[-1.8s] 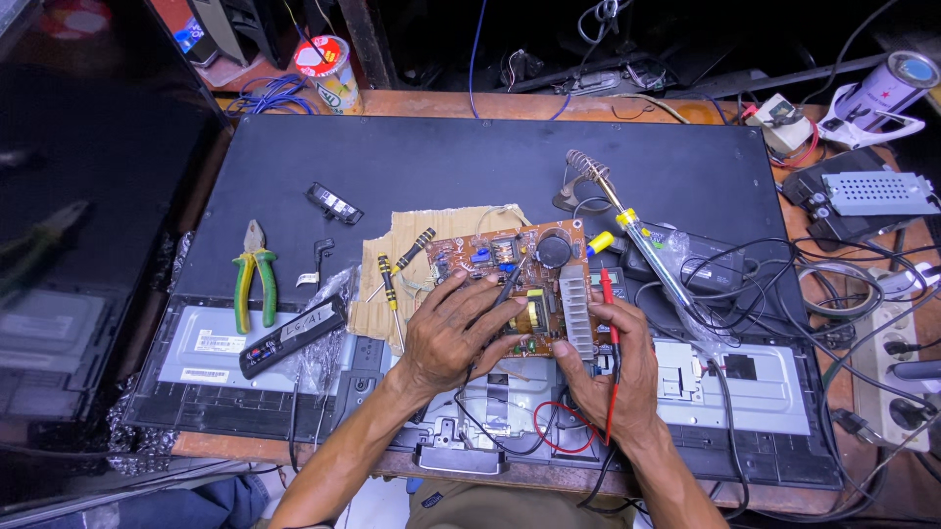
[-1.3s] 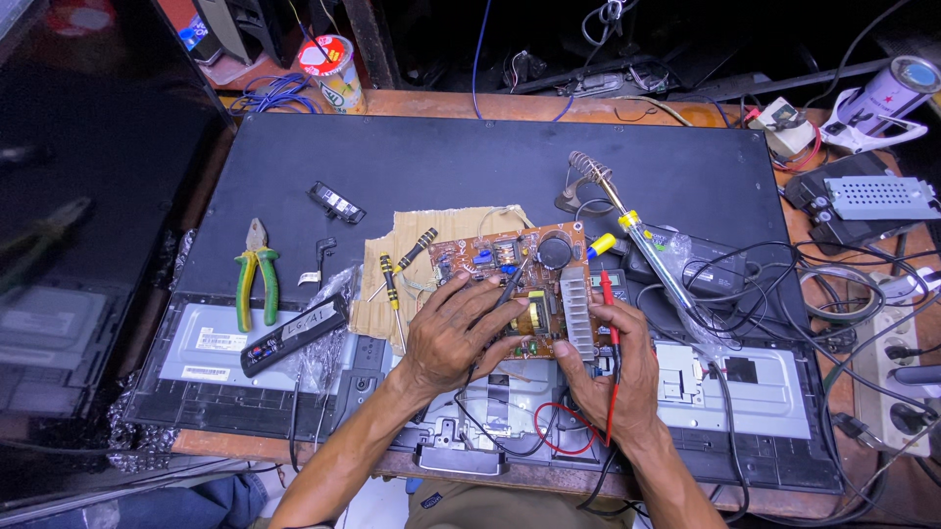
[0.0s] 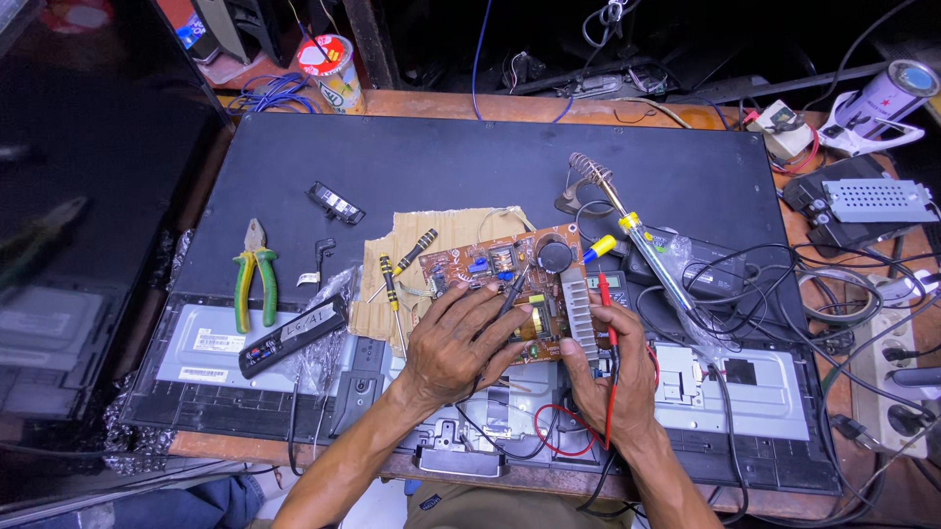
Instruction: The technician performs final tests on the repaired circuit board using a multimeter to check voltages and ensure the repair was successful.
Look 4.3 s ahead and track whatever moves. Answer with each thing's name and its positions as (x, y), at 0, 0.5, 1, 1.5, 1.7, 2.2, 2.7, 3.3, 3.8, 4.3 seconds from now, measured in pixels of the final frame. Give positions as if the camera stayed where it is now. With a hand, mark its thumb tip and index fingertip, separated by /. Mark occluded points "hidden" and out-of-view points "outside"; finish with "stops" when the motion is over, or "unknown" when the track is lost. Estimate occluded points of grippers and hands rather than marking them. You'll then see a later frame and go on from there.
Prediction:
brown and green circuit board: (513, 294) (514, 294) (512, 294) (511, 296) (511, 295) (510, 297) (520, 308) (529, 320) stops
red multimeter probe: (607, 303) (608, 303) (606, 302) (604, 302) (603, 303) (603, 303) (614, 304) (616, 321) stops
left hand: (527, 347)/(526, 318) (529, 347)/(525, 316) (527, 347)/(524, 316) (525, 347)/(523, 317) (525, 347)/(522, 316) (527, 348)/(521, 316) (532, 356)/(515, 321) stops
right hand: (570, 352)/(597, 318) (570, 352)/(597, 317) (568, 353)/(596, 316) (566, 353)/(593, 316) (565, 354)/(592, 316) (565, 354)/(592, 316) (568, 376)/(611, 330) (564, 392)/(609, 350) stops

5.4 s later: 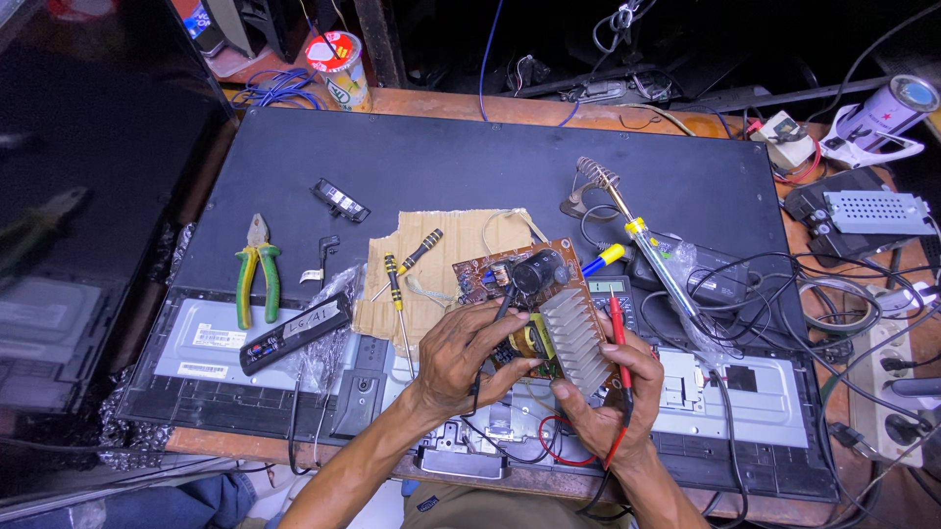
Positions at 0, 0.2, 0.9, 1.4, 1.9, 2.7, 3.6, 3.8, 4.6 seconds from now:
brown and green circuit board: (537, 323) (537, 322) (533, 310) (404, 281) (449, 299) (460, 303) stops
red multimeter probe: (619, 331) (619, 331) (595, 338) (583, 320) (578, 322) stops
black multimeter probe: (504, 307) (505, 307) (481, 299) hidden hidden hidden hidden hidden hidden
left hand: (538, 362)/(522, 324) (537, 362)/(523, 324) (515, 360)/(493, 309) (448, 309)/(471, 284) (399, 319)/(442, 300) (412, 323)/(455, 310) (415, 320)/(455, 306) (411, 319)/(456, 301) (412, 313)/(465, 295)
right hand: (560, 396)/(610, 356) (560, 395)/(610, 357) (533, 415)/(591, 369) (527, 399)/(571, 348) (522, 399)/(565, 347) stops

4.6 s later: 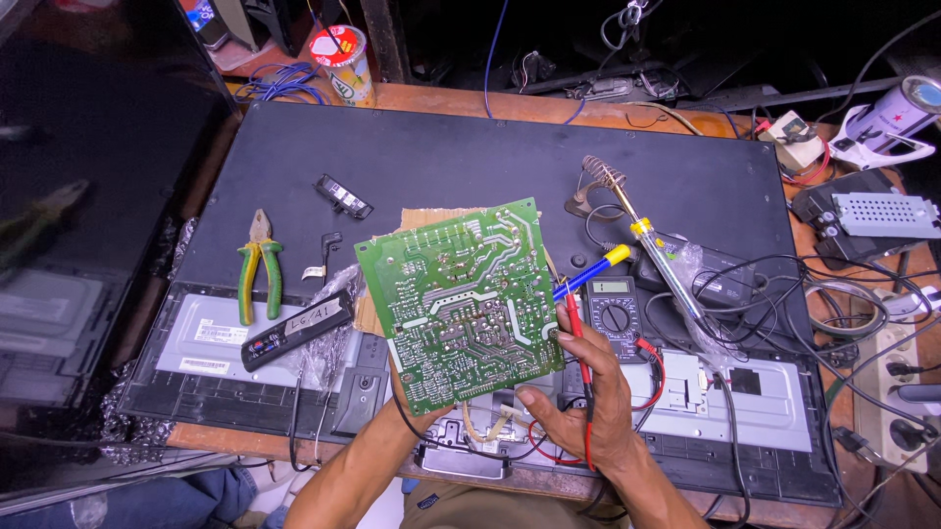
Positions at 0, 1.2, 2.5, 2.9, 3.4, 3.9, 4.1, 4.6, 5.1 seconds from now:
brown and green circuit board: (460, 306) (452, 301) (590, 321) (584, 323) (570, 328) (568, 338) (563, 333) (545, 325) (546, 340)
red multimeter probe: (576, 323) (552, 323) (664, 346) (664, 342) (660, 342) (655, 343) (656, 344) (686, 322) (669, 295)
black multimeter probe: hidden hidden (494, 306) (514, 267) (519, 253) (504, 278) (481, 331) (465, 323) (474, 359)
left hand: (413, 311)/(466, 294) (443, 295)/(497, 284) (526, 366)/(506, 319) (552, 330)/(531, 273) (560, 331)/(529, 257) (557, 352)/(518, 270) (528, 347)/(527, 307) (511, 333)/(506, 305) (527, 370)/(520, 331)
right hand: (524, 399)/(564, 346) (502, 399)/(538, 346) (634, 334)/(597, 301) (625, 332)/(578, 311) (609, 346)/(568, 322) (612, 352)/(579, 328) (619, 346)/(583, 324) (657, 355)/(643, 330) (547, 349)/(610, 316)

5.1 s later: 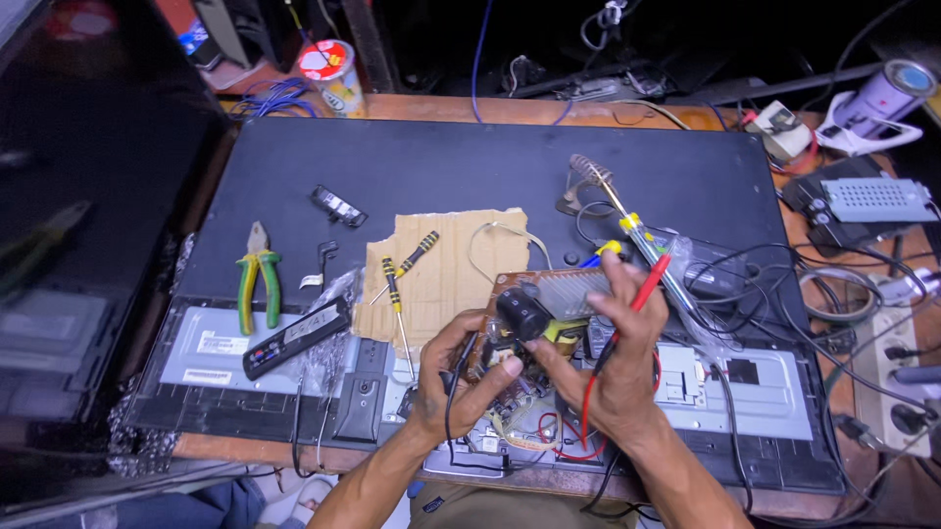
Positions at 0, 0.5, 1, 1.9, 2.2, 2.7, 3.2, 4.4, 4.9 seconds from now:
brown and green circuit board: (532, 335) (534, 333) (535, 323) (543, 327) (545, 332) (532, 319) (538, 321) (551, 332) (553, 335)
red multimeter probe: (648, 285) (618, 252) (608, 246) (614, 246) (617, 245) (629, 242) (566, 278) stops
black multimeter probe: (463, 357) (468, 348) (462, 330) (467, 335) (473, 338) (451, 314) (459, 318) (469, 327) (474, 328)
left hand: (515, 365)/(508, 328) (518, 365)/(511, 327) (511, 337)/(508, 307) (516, 343)/(510, 312) (519, 347)/(513, 317) (485, 311)/(493, 292) (506, 325)/(506, 299) (518, 343)/(519, 316) (523, 340)/(525, 315)
right hand: (535, 345)/(592, 308) (537, 340)/(585, 272) (540, 328)/(574, 258) (539, 325)/(580, 260) (541, 327)/(581, 260) (545, 317)/(583, 260) (534, 321)/(545, 341) (548, 328)/(558, 337) (550, 335)/(562, 338)

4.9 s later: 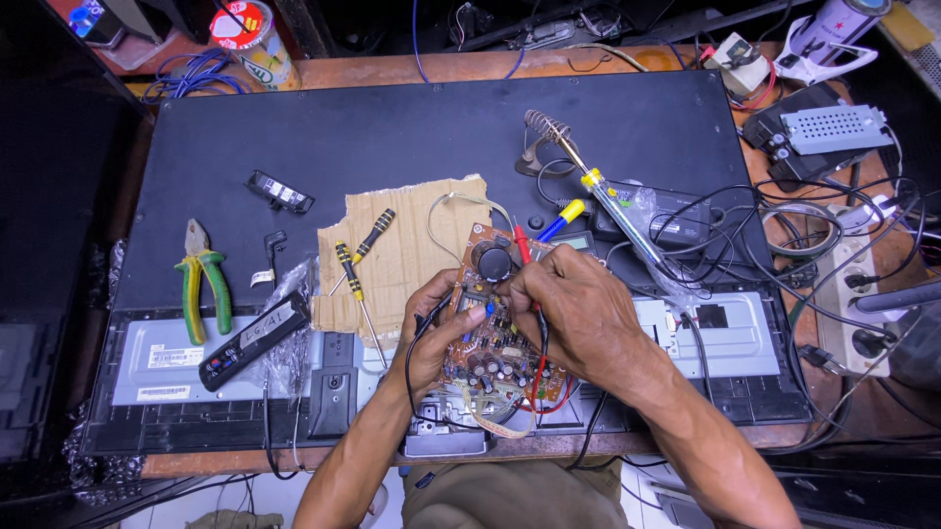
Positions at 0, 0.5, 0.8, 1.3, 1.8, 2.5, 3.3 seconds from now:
red multimeter probe: (523, 250) (533, 252) (534, 252) (543, 248) (556, 245) (557, 241) (606, 212)
black multimeter probe: (435, 313) (435, 315) (438, 316) (441, 325) (447, 329) (451, 330) (434, 319)
left hand: (487, 319)/(488, 292) (486, 325)/(487, 296) (491, 329)/(490, 299) (497, 334)/(491, 301) (503, 334)/(495, 301) (505, 333)/(494, 297) (481, 319)/(477, 284)
right hand: (514, 312)/(526, 314) (518, 311)/(527, 317) (517, 310)/(528, 319) (515, 309)/(528, 317) (522, 311)/(536, 316) (523, 309)/(538, 309) (508, 299)/(555, 237)

